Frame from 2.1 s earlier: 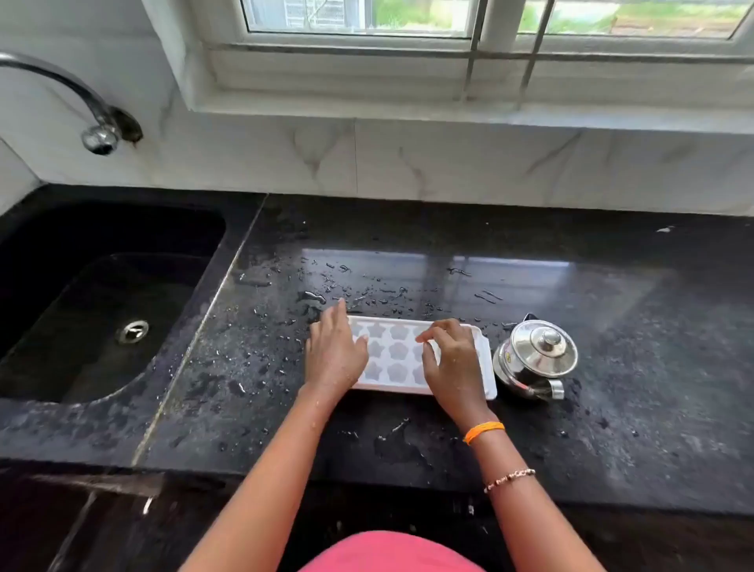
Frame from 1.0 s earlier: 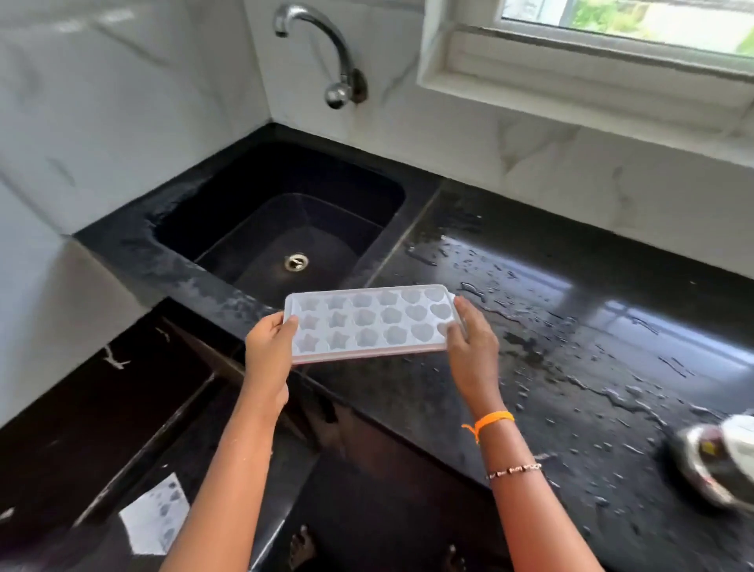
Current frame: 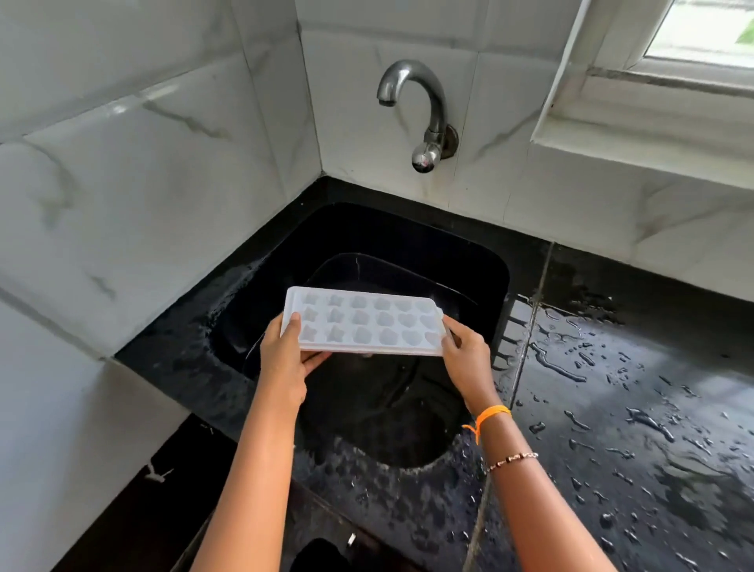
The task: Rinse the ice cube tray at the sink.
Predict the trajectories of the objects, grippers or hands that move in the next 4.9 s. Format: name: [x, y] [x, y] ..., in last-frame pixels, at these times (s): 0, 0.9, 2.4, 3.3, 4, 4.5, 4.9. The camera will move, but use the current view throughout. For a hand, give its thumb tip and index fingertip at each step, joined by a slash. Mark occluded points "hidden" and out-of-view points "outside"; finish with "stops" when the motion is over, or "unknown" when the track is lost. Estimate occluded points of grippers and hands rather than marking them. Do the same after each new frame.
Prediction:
white ice cube tray: [365, 322] [388, 260] [407, 233] [377, 218] [383, 225] [367, 221] [353, 223]
left hand: [297, 313]/[301, 305] [335, 235]/[342, 227] [358, 218]/[364, 206] [326, 208]/[328, 198] [328, 212]/[336, 211] [348, 228]/[353, 221] [353, 233]/[351, 230]
right hand: [450, 336]/[439, 315] [418, 173]/[415, 150] [373, 215]/[377, 206] [373, 214]/[383, 208] [362, 214]/[381, 215] [353, 207]/[368, 199] [354, 206]/[362, 200]

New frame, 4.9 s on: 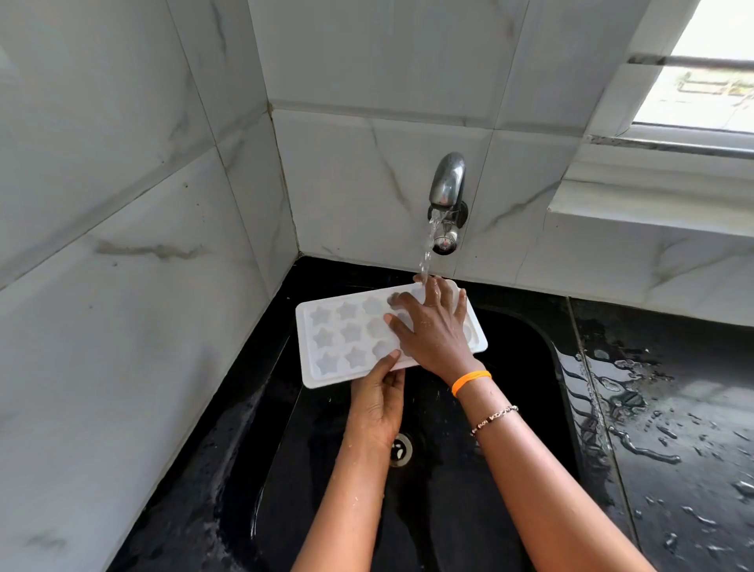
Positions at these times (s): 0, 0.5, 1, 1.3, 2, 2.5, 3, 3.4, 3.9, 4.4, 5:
white ice cube tray: [390, 333] [387, 333] [363, 340] [356, 337] [357, 329] [388, 323] [411, 313] [419, 313] [447, 309] [462, 314] [471, 315]
left hand: [402, 351]/[382, 336] [393, 349]/[383, 331] [391, 359]/[373, 338] [382, 355]/[365, 330] [378, 345]/[370, 327] [357, 334]/[391, 316] [368, 327]/[407, 307] [370, 321]/[406, 306] [369, 324]/[428, 310] [374, 318]/[443, 308] [385, 305]/[457, 300]
right hand: [389, 313]/[391, 300] [413, 312]/[417, 306] [404, 318]/[402, 302] [412, 312]/[418, 302] [420, 319]/[422, 312] [426, 321]/[427, 307] [421, 318]/[421, 309] [412, 317]/[410, 312] [421, 318]/[409, 302] [408, 307]/[391, 295] [389, 312]/[391, 316]

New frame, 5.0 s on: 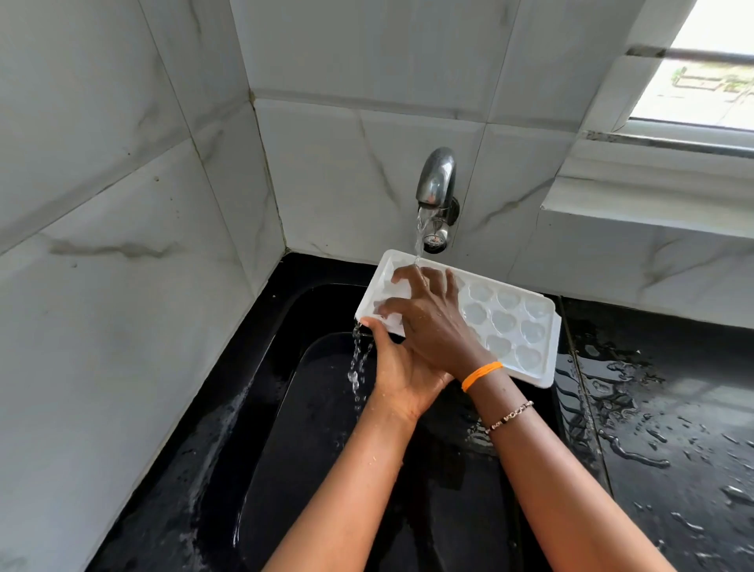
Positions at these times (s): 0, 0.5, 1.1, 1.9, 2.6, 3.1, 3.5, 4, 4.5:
white ice cube tray: [459, 317] [433, 306] [391, 308] [370, 311] [355, 301] [371, 331] [406, 318] [433, 315] [374, 366]
left hand: [371, 307]/[446, 301] [360, 308]/[422, 295] [363, 315]/[397, 318] [403, 323]/[408, 314] [395, 325]/[385, 303] [401, 354]/[391, 331] [421, 318]/[401, 289] [404, 299]/[382, 282] [463, 296]/[440, 270]
right hand: [375, 315]/[377, 317] [401, 319]/[389, 319] [408, 337]/[380, 331] [422, 341]/[392, 330] [434, 349]/[421, 318] [403, 333]/[406, 311] [418, 321]/[408, 305] [457, 330]/[449, 313] [418, 365]/[408, 342]

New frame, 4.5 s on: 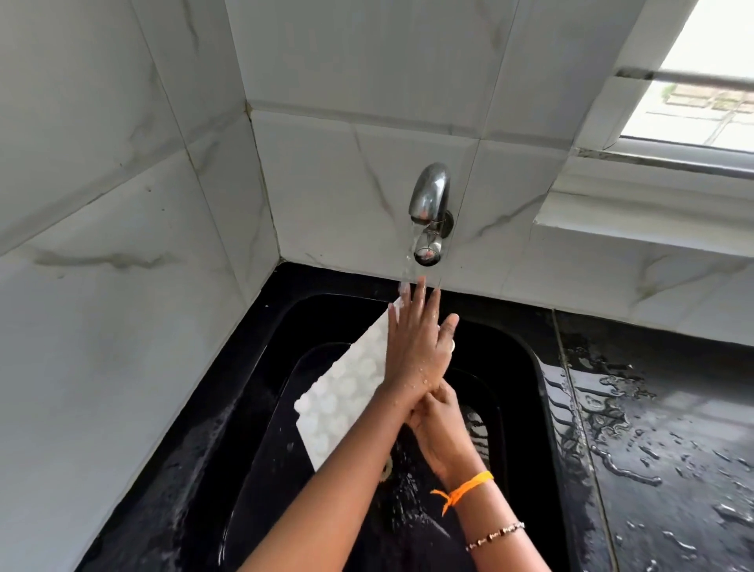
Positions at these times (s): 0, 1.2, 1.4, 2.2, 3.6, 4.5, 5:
white ice cube tray: [365, 380] [369, 322] [382, 340] [360, 338] [410, 368] [510, 473] outside
left hand: [456, 311]/[433, 283] [311, 331]/[326, 311] [333, 340]/[348, 327] [331, 326]/[333, 307] [443, 390]/[429, 356] [584, 560]/[597, 537] outside
right hand: [410, 379]/[400, 356] [410, 352]/[427, 323] [363, 368]/[365, 330] [396, 370]/[386, 356] [416, 434]/[408, 394] [553, 511]/[526, 463] outside

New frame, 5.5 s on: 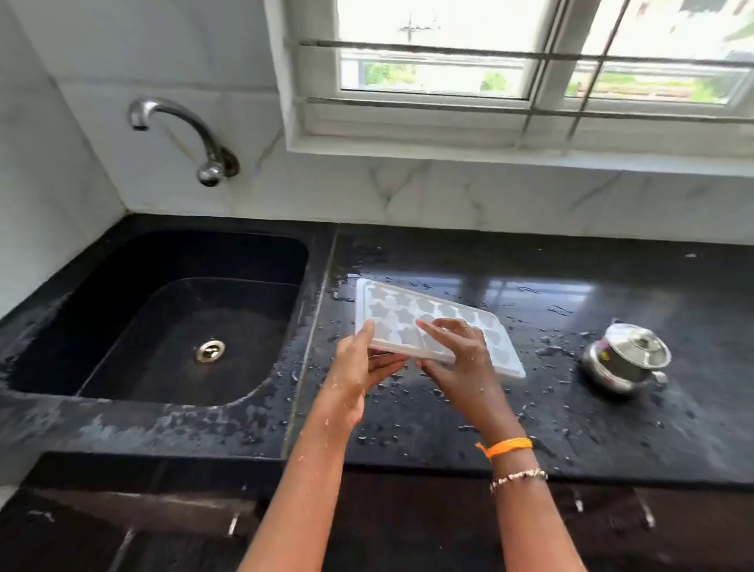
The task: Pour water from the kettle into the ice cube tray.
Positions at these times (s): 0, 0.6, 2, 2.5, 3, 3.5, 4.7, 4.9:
white ice cube tray: [434, 328] [498, 351] [513, 358] stops
small steel kettle: [626, 359] [626, 359] [630, 351] [564, 322] [517, 328] [512, 332] [504, 329] [504, 330]
left hand: [371, 322]/[396, 332] [450, 351]/[448, 356] [587, 425]/[577, 397] [502, 369]/[492, 334] [480, 381]/[435, 330] [479, 381]/[444, 335] stops
right hand: [417, 360]/[414, 319] [535, 388]/[530, 363] [666, 351]/[671, 367] [608, 309]/[624, 321] [547, 304]/[551, 310] [537, 304]/[541, 309] [520, 295]/[528, 309] [519, 295]/[526, 306]

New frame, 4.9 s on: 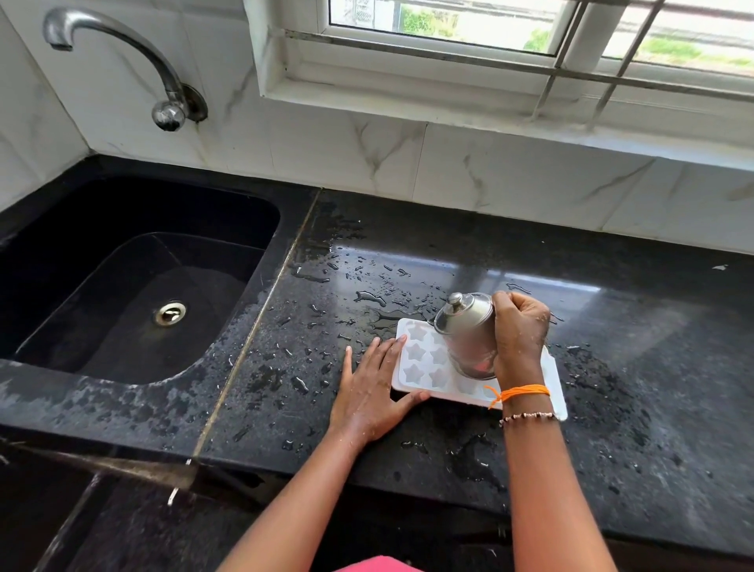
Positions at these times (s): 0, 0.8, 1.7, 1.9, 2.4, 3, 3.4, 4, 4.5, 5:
small steel kettle: [470, 336] [469, 337] [486, 332] [492, 338] [494, 344] [500, 345] [502, 343] [518, 343] [521, 354] [526, 358]
left hand: [426, 389]/[401, 332] [426, 390]/[401, 332] [427, 391]/[395, 330] [428, 392]/[399, 332] [444, 402]/[436, 368] [442, 398]/[435, 370] [441, 398]/[434, 370] [458, 412]/[455, 378] stops
right hand: [491, 299]/[495, 315] [491, 297]/[495, 314] [520, 305]/[527, 313] [529, 307]/[540, 319] [520, 309]/[528, 320] [523, 306]/[522, 324] [527, 306]/[533, 326] [554, 318]/[570, 329] [546, 317]/[554, 338] [550, 319]/[560, 336]

